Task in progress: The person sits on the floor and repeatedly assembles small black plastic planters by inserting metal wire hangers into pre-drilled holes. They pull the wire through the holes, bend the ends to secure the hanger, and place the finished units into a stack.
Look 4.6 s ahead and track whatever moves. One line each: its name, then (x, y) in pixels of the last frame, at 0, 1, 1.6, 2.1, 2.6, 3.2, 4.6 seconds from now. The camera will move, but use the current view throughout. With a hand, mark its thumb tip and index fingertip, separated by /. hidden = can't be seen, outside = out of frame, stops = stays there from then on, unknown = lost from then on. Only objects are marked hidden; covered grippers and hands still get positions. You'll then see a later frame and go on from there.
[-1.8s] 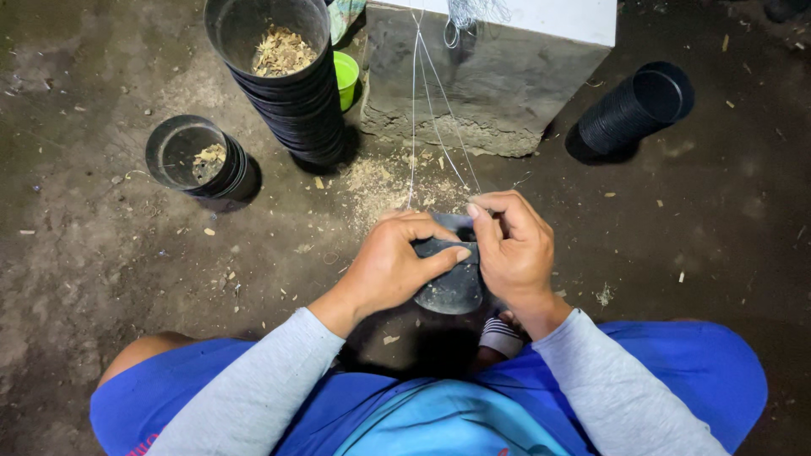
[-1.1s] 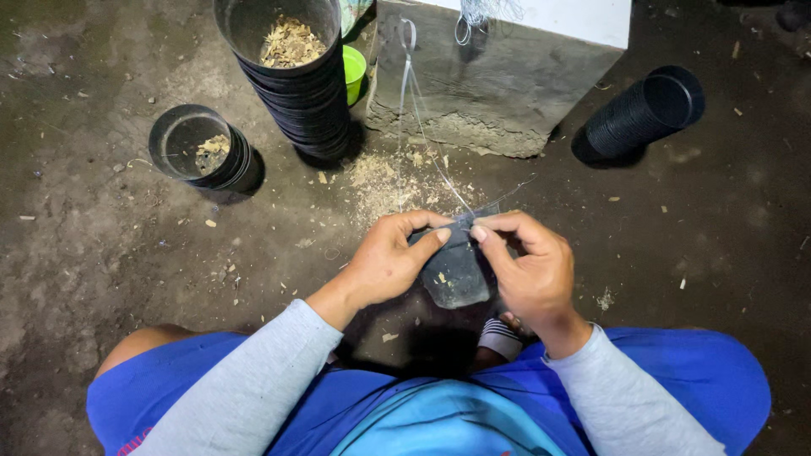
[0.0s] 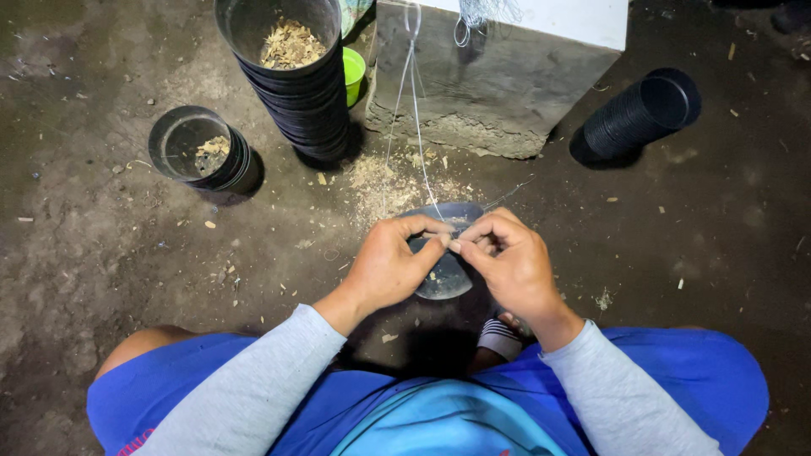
small black plastic pot: (444, 260) (434, 261) (436, 271) (436, 287) (435, 268) (424, 221) (365, 239)
three-legged wire hanger: (417, 120) (443, 117) (435, 121) (425, 125) (436, 120) (367, 165) hidden
left hand: (443, 241)/(448, 236) (445, 249)/(436, 230) (449, 236)/(453, 233) (450, 247)/(452, 244) (450, 246)/(452, 239) (358, 147)/(353, 110) (343, 152)/(348, 140)
right hand: (457, 245)/(463, 239) (462, 259)/(455, 239) (462, 252)/(461, 250) (447, 254)/(462, 251) (454, 268)/(452, 260) (438, 269)/(443, 260) (397, 273)/(380, 259)

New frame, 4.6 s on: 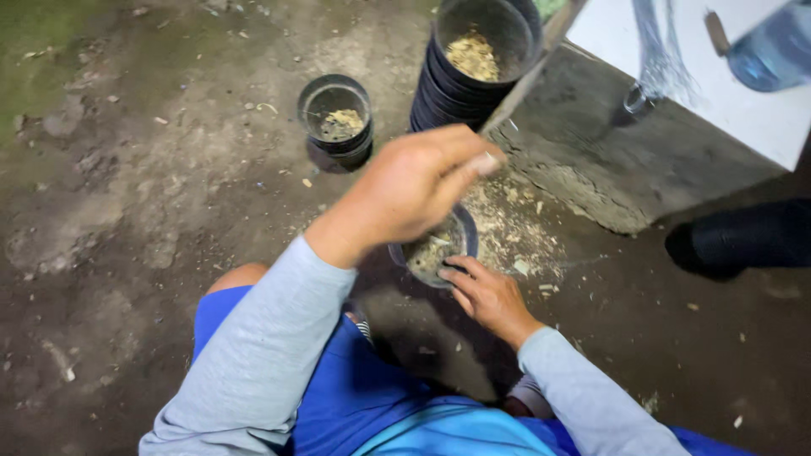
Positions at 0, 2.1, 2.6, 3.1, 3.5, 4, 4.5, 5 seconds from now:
three-legged wire hanger: (558, 266) (558, 266) (572, 260) (575, 239) (554, 228) (624, 246) (625, 288) (548, 161)
right hand: (452, 292)/(442, 272) (546, 279)/(544, 291) (513, 255)/(505, 265) (512, 249)/(508, 245) (488, 258)/(493, 252) (548, 242)/(538, 238) (543, 251)/(523, 253) (548, 275)/(531, 276)

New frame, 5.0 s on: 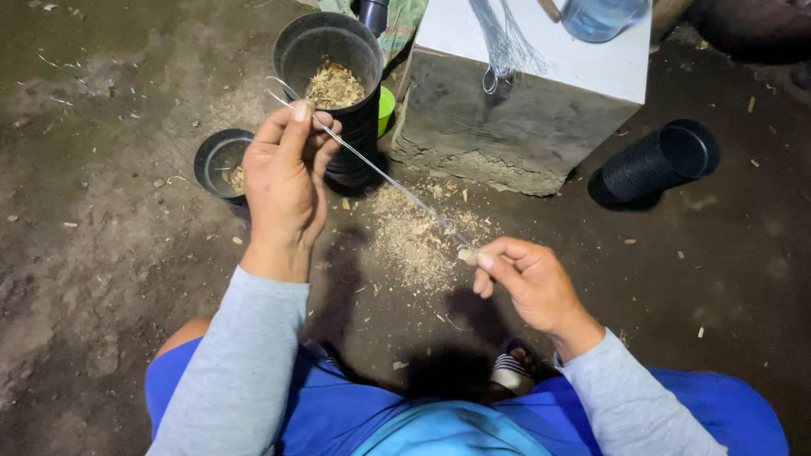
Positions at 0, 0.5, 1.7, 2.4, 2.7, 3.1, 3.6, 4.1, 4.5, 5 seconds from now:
three-legged wire hanger: (380, 174) (454, 228) (447, 272) (456, 265) (461, 250) (399, 261) (452, 241) (455, 259) (440, 255) (457, 286)
left hand: (302, 112)/(312, 112) (404, 225)/(412, 226) (475, 274)/(476, 267) (469, 265)/(475, 251) (464, 259)/(469, 242) (446, 266)/(447, 261) (447, 226)/(442, 206) (455, 237)/(460, 220) (449, 241)/(454, 224) (472, 265)/(480, 259)
right hand: (483, 258)/(470, 263) (545, 236)/(543, 236) (499, 274)/(494, 270) (479, 258)/(490, 260) (517, 219)/(521, 221) (484, 263)/(486, 241) (469, 263)/(463, 269) (470, 267)/(464, 276) (481, 261)/(473, 267) (499, 233)/(489, 235)

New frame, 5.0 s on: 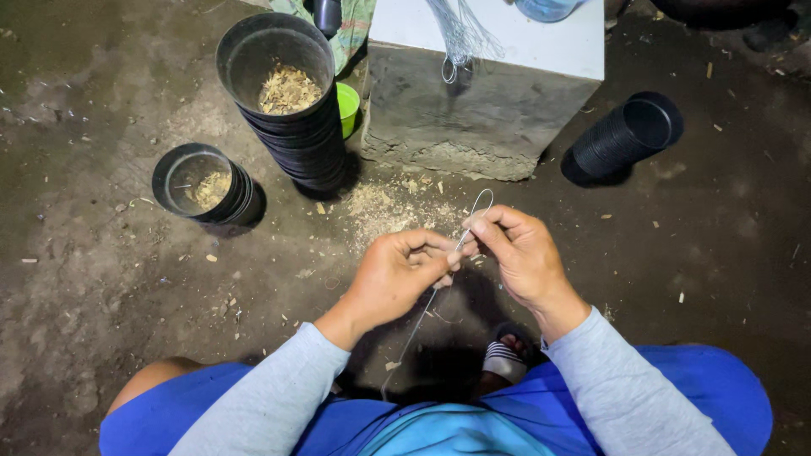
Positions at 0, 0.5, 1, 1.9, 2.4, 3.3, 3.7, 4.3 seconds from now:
three-legged wire hanger: (440, 281) (442, 269) (441, 273) (452, 268) (461, 263) (453, 268) (452, 260) (439, 218)
left hand: (452, 259)/(460, 251) (452, 254)/(455, 243) (455, 258)/(451, 253) (456, 263)/(456, 258) (447, 262)/(452, 246) (445, 241)/(451, 227) (437, 230)/(445, 219) (403, 193)/(414, 181)
right hand: (477, 223)/(467, 226) (473, 236)/(469, 224) (466, 243)/(465, 232) (466, 247)/(464, 234) (469, 253)/(466, 234) (456, 249)/(457, 228) (457, 244)/(459, 232) (466, 237)/(467, 225)

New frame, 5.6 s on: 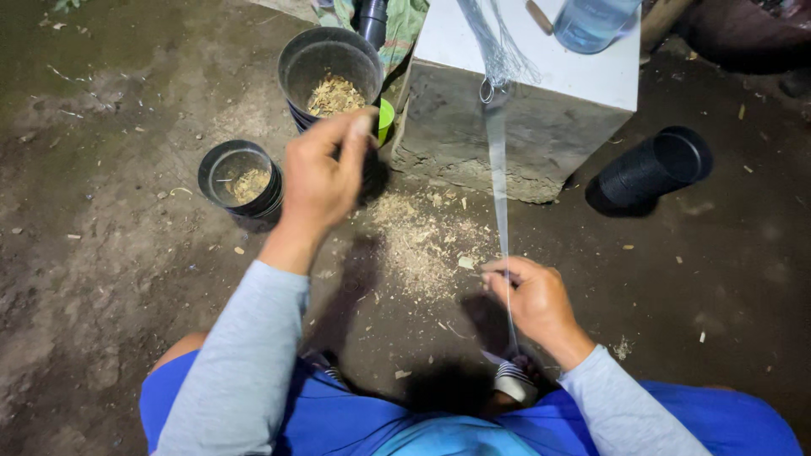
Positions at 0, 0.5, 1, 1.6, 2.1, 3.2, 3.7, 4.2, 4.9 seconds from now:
three-legged wire hanger: (501, 209) (589, 150) (639, 133) (543, 157) (541, 165) (453, 169) (467, 172) (465, 166) (472, 173)
small black plastic pot: (331, 76) (327, 73) (400, 179) (458, 270) (453, 262) (452, 301) (448, 303) (448, 278) (453, 290)
left hand: (368, 129)/(371, 118) (325, 115)/(325, 106) (381, 177)/(378, 172) (448, 253)/(455, 248) (452, 258)/(457, 248) (462, 277)/(464, 270) (457, 285)/(460, 278) (446, 292)/(448, 292) (470, 288)/(469, 265)
right hand: (489, 278)/(484, 269) (503, 255)/(500, 245) (523, 233)/(525, 213) (486, 252)/(491, 230) (484, 257)/(487, 234) (464, 284)/(466, 276) (462, 294)/(469, 290) (459, 297)/(466, 286) (480, 287)/(479, 285)

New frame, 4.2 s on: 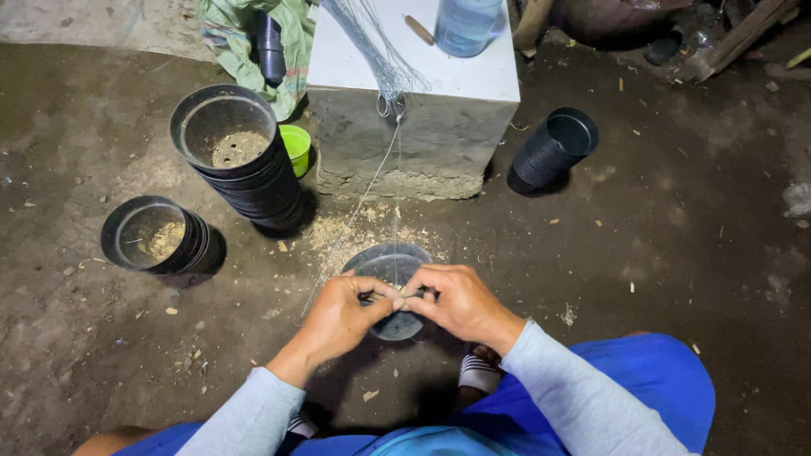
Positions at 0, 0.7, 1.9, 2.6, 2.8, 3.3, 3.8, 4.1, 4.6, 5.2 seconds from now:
three-legged wire hanger: (387, 177) (394, 183) (411, 182) (427, 184) (391, 179) (482, 153) (431, 138) (411, 137) (412, 151) (394, 159)
small black plastic pot: (390, 289) (399, 299) (397, 304) (406, 313) (413, 296) (438, 292) (401, 270) (388, 262) (395, 284) (407, 285)
left hand: (396, 303)/(398, 302) (415, 293)/(410, 272) (420, 289)/(418, 284) (422, 283)/(420, 276) (409, 280)/(405, 253) (388, 298)/(398, 263) (391, 312)/(392, 296) (389, 301)/(388, 283) (397, 295)/(395, 276) (392, 285)/(403, 267)
right hand: (407, 305)/(412, 292) (426, 290)/(424, 288) (418, 293)/(435, 286) (425, 307)/(429, 298) (437, 289)/(438, 284) (488, 274)/(491, 275) (516, 203)/(479, 212) (510, 206)/(484, 216) (514, 200)/(518, 185) (445, 257)/(439, 254)

